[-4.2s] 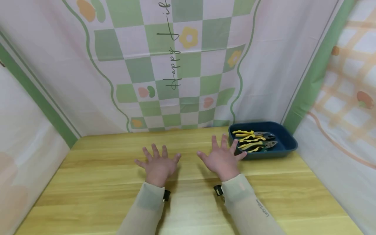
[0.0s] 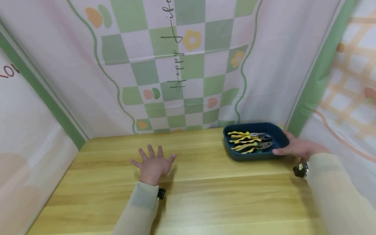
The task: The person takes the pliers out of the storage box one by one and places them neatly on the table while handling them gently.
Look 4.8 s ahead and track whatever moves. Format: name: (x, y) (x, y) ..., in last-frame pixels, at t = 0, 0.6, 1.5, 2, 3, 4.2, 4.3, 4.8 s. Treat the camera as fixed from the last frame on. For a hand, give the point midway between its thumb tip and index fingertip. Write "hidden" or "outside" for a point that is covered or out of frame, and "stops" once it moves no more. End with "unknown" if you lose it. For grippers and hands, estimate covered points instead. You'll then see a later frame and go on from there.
dark blue storage box: (256, 141) (248, 142) (237, 144) (227, 148) (224, 151) (215, 160) (215, 160) (210, 165)
green and yellow pliers: (257, 146) (249, 147) (239, 149) (230, 153) (225, 156) (217, 166) (217, 166) (212, 171)
yellow and black needle-nose pliers: (248, 134) (241, 135) (232, 137) (223, 141) (218, 143) (211, 152) (210, 152) (206, 156)
right hand: (287, 140) (278, 141) (266, 144) (257, 148) (255, 149) (248, 158) (248, 159) (243, 163)

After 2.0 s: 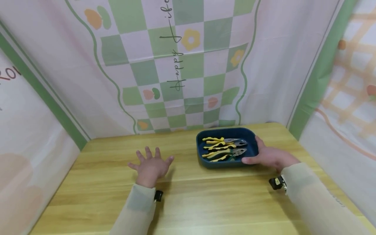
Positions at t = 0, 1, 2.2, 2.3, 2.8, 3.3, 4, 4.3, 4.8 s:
dark blue storage box: (227, 148) (224, 150) (215, 160) (215, 160) (210, 165) stops
green and yellow pliers: (230, 153) (225, 156) (217, 166) (217, 166) (212, 170) stops
yellow and black needle-nose pliers: (223, 140) (218, 143) (211, 152) (210, 152) (205, 156) stops
left hand: (173, 152) (169, 152) (169, 151) (169, 152) (167, 152) (169, 150) (170, 145) (172, 139) (188, 144)
right hand: (258, 147) (256, 148) (248, 158) (248, 159) (243, 163) stops

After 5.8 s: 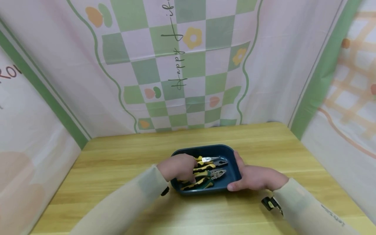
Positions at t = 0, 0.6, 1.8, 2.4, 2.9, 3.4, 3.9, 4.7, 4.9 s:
green and yellow pliers: (208, 175) (208, 175) (207, 175) (208, 172) (209, 168) (206, 157) (196, 146) (156, 151) (147, 159)
left hand: (204, 175) (202, 182) (198, 179) (199, 170) (197, 167) (199, 163) (189, 159) (154, 164) (144, 174)

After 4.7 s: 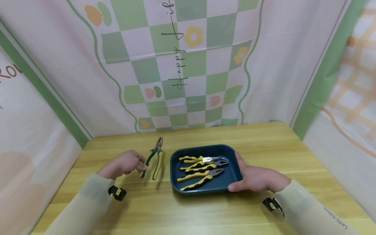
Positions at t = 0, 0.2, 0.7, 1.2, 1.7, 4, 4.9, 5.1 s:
green and yellow pliers: (157, 151) (147, 159) (142, 170) (142, 170) (139, 171) (67, 188) stops
left hand: (155, 164) (145, 173) (145, 179) (150, 186) (147, 187) (78, 201) (149, 143) (166, 145)

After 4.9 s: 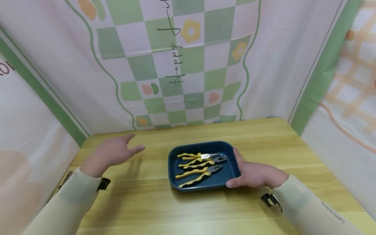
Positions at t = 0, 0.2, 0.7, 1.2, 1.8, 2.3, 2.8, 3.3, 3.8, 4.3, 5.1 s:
yellow and black needle-nose pliers: (200, 157) (200, 157) (200, 157) (200, 157) (201, 160) (202, 163) (202, 163) (202, 162) (203, 162) (201, 153) (175, 130)
left hand: (147, 141) (164, 142) (193, 152) (205, 149) (201, 157) (195, 164) (193, 165) (196, 165) (195, 164) (193, 158) (175, 143)

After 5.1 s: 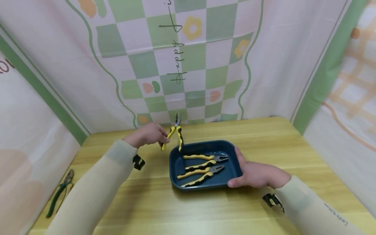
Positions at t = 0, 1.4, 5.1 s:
yellow and black needle-nose pliers: (176, 129) (149, 163) hidden
left hand: (176, 142) (157, 175) unknown

